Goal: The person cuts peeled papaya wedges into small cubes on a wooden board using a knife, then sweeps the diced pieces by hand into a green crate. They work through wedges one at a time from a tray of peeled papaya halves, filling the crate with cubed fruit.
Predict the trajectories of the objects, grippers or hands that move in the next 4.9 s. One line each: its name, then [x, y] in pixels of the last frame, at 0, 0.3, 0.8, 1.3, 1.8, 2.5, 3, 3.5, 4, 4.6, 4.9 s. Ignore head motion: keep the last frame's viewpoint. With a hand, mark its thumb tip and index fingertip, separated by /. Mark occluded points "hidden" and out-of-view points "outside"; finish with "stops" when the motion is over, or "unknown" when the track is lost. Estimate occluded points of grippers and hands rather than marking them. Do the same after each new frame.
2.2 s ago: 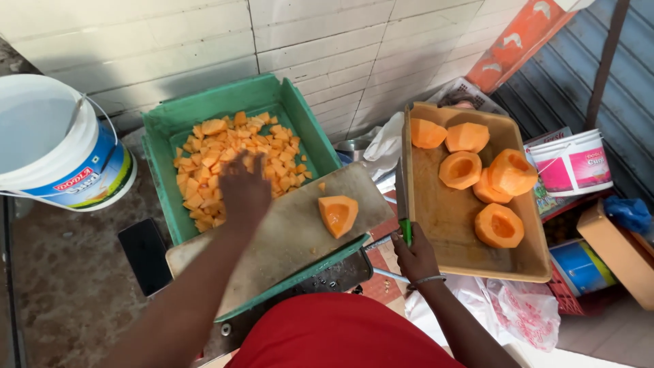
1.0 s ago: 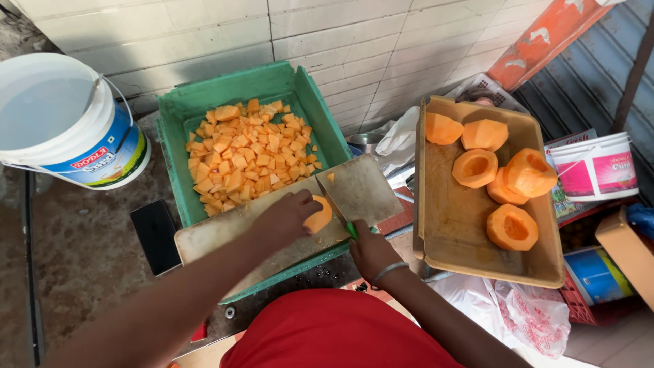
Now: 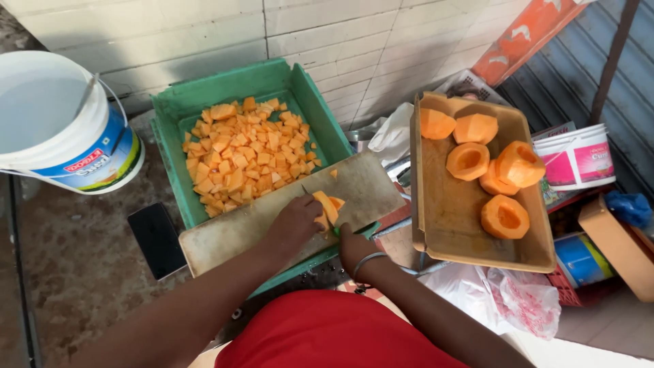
green-handled knife: [324, 218] [322, 218] [366, 202] [360, 225] [330, 203] [309, 217] [445, 222] [495, 179] [526, 196] [351, 164] [347, 218]
peeled papaya wedge: [326, 210] [326, 209] [329, 210] [299, 207] [295, 205] [294, 200] [236, 140] hidden hidden hidden hidden
peeled papaya half: [505, 218] [505, 218] [505, 218] [505, 218] [505, 218] [505, 218] [505, 218] [504, 201] [478, 211] [318, 181] [319, 189]
left hand: [321, 228]/[321, 214] [314, 225]/[313, 219] [327, 243]/[335, 213] [316, 222]/[305, 202] [294, 235]/[280, 195] [300, 223]/[280, 200] [259, 150]/[245, 139] [335, 218]/[333, 204] [332, 210]/[329, 201] [314, 185]/[302, 188] [312, 196]/[289, 187]
right hand: [349, 245]/[348, 234] [348, 251]/[347, 234] [364, 234]/[372, 223] [365, 254]/[373, 246] [339, 233]/[347, 220] [332, 249]/[334, 237] [442, 245]/[448, 240] [487, 207]/[498, 202] [488, 204]/[494, 209] [340, 203]/[353, 191] [358, 252]/[362, 239]

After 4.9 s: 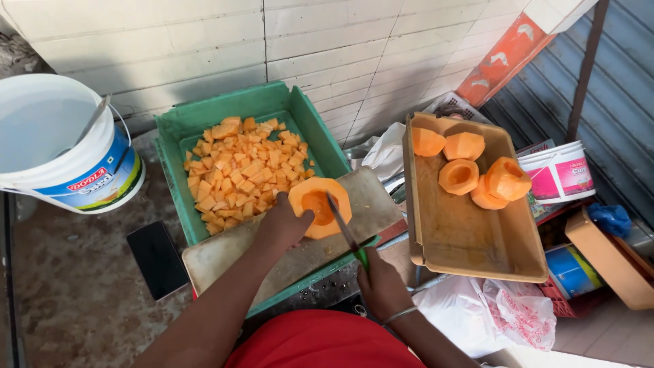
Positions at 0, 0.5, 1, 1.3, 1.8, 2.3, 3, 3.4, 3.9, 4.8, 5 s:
green-handled knife: [347, 235] [327, 222] [342, 221] [317, 225] [320, 238] [337, 241] [312, 236] [309, 233] [302, 234] [339, 248] [312, 234]
peeled papaya half: [320, 208] [321, 205] [297, 213] [310, 216] [301, 240] [286, 235] [293, 238] [295, 237] [297, 226] [295, 236] [296, 230]
left hand: [313, 214]/[289, 206] [312, 214]/[294, 202] [290, 224]/[284, 199] [298, 223]/[286, 200] [299, 249]/[290, 212] [265, 246]/[293, 232] [273, 239]/[296, 235] [280, 236]/[295, 237] [280, 240]/[284, 239] [310, 256]/[291, 221] [306, 243]/[283, 210]
right hand: [359, 269]/[363, 255] [339, 250]/[344, 243] [350, 255]/[354, 249] [331, 253]/[338, 245] [333, 270]/[339, 258] [346, 271]/[351, 266] [329, 257]/[329, 248] [325, 262]/[328, 253] [322, 262]/[322, 254] [350, 284]/[352, 273] [323, 267]/[329, 253]

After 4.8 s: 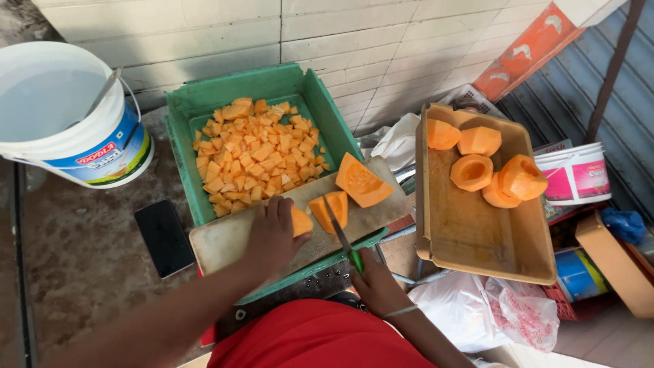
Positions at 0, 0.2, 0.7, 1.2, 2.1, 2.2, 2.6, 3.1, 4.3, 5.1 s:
green-handled knife: [341, 235] [315, 219] [297, 215] [355, 209] [370, 225] [359, 229] [325, 218] [329, 220] [341, 221] [359, 207]
peeled papaya wedge: [330, 211] [330, 211] [330, 211] [330, 211] [303, 214] [297, 220] [314, 229] [317, 229] [317, 209] [323, 206]
left hand: [311, 242]/[294, 206] [308, 229]/[285, 194] [294, 243]/[272, 211] [311, 228]/[310, 208] [293, 226]/[309, 214] [287, 246]/[303, 221] [296, 237]/[316, 223] [302, 231]/[311, 229] [326, 232]/[308, 188] [333, 239]/[322, 205]
right hand: [352, 271]/[354, 260] [325, 253]/[331, 239] [316, 253]/[324, 240] [357, 245]/[364, 235] [368, 258]/[376, 258] [362, 260]/[370, 255] [339, 248]/[347, 241] [346, 258]/[353, 249] [349, 254]/[356, 241] [360, 246]/[366, 231]

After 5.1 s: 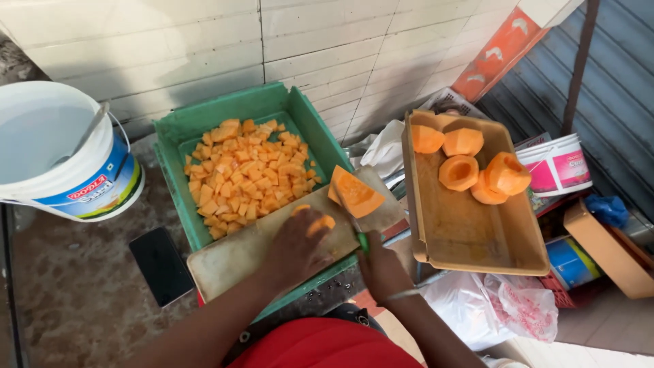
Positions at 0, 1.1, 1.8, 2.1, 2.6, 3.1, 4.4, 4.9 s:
green-handled knife: [353, 220] [350, 212] [335, 225] [330, 224] [324, 235] [325, 240] [365, 245] [324, 230]
peeled papaya wedge: hidden [333, 201] [315, 234] [317, 236] [318, 237] [322, 231] [319, 228] [315, 221]
left hand: [329, 254]/[316, 221] [334, 200]/[328, 187] [294, 233]/[321, 225] [301, 233]/[316, 231] [306, 234]/[318, 233] [306, 238]/[313, 238] [331, 247]/[328, 215] [311, 251]/[312, 226]
right hand: [356, 259]/[361, 243] [365, 241]/[367, 236] [344, 255]/[350, 248] [341, 255]/[348, 245] [340, 257]/[344, 249] [343, 267]/[343, 255] [368, 278]/[372, 272] [345, 261]/[345, 250]

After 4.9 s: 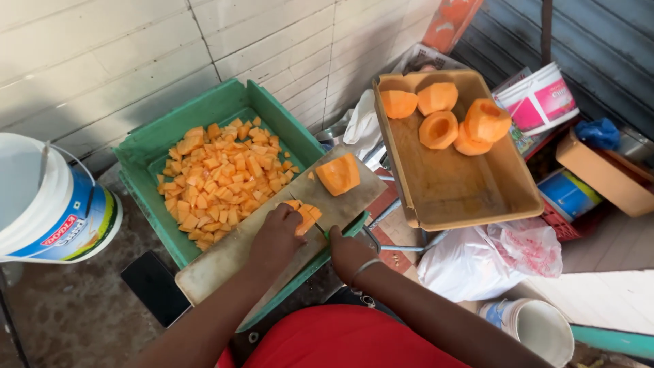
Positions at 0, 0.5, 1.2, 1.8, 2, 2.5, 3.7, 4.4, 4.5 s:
green-handled knife: [315, 223] [309, 229] [376, 216] [355, 215] [333, 208] [337, 209] [330, 219] [322, 226] [322, 227]
large peeled papaya wedge: [337, 175] [337, 175] [337, 175] [336, 186] [309, 202] [306, 211] [311, 215] stops
left hand: [305, 246]/[301, 221] [304, 245]/[290, 241] [297, 207]/[298, 200] [330, 194]/[342, 173] [301, 218]/[308, 204] [320, 226]/[320, 212] [320, 207]/[322, 213] [311, 229]/[309, 229] [307, 230]/[308, 230]
right hand: [340, 249]/[338, 238] [336, 258]/[333, 244] [378, 251]/[386, 243] [351, 233]/[352, 231] [344, 239]/[347, 235] [346, 242]/[350, 231] [346, 242]/[353, 236] [341, 246]/[346, 239] [350, 253]/[348, 241]

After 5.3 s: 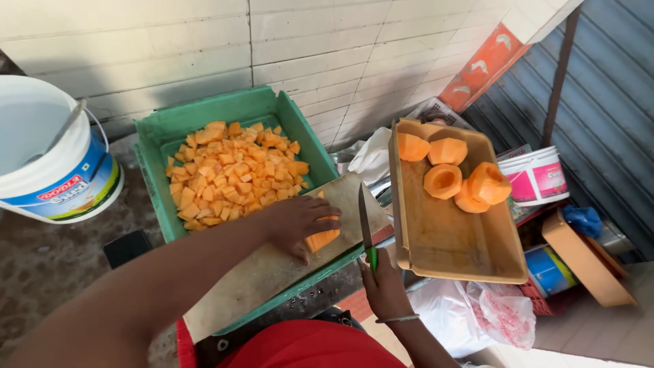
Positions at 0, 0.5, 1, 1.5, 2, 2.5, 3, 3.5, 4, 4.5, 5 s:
green-handled knife: [366, 229] [321, 250] [319, 201] [300, 228] [360, 229] [413, 238] [457, 160] [435, 195] [393, 182] [344, 207] [316, 207]
peeled papaya half: [442, 181] [442, 181] [442, 181] [442, 181] [442, 181] [442, 181] [444, 173] [419, 203] [371, 211] [314, 214] [321, 213]
large peeled papaya wedge: [322, 234] [295, 237] [306, 220] [301, 219] [301, 204] hidden hidden hidden hidden hidden hidden
left hand: [308, 262]/[338, 225] [309, 262]/[288, 217] [300, 212]/[290, 200] [271, 204]/[266, 201] [312, 221]/[316, 208] [278, 199]/[266, 176] [335, 225]/[332, 213] [309, 226]/[304, 219] [341, 214]/[331, 197] [304, 215]/[284, 207] [311, 217]/[286, 200]
right hand: [363, 265]/[371, 258] [330, 281]/[332, 262] [324, 234]/[330, 223] [319, 256]/[323, 251] [358, 263]/[364, 255] [409, 259]/[409, 263] [447, 177]/[460, 174] [426, 211]/[430, 211] [385, 207]/[386, 198] [358, 234]/[361, 231] [335, 235]/[341, 229]

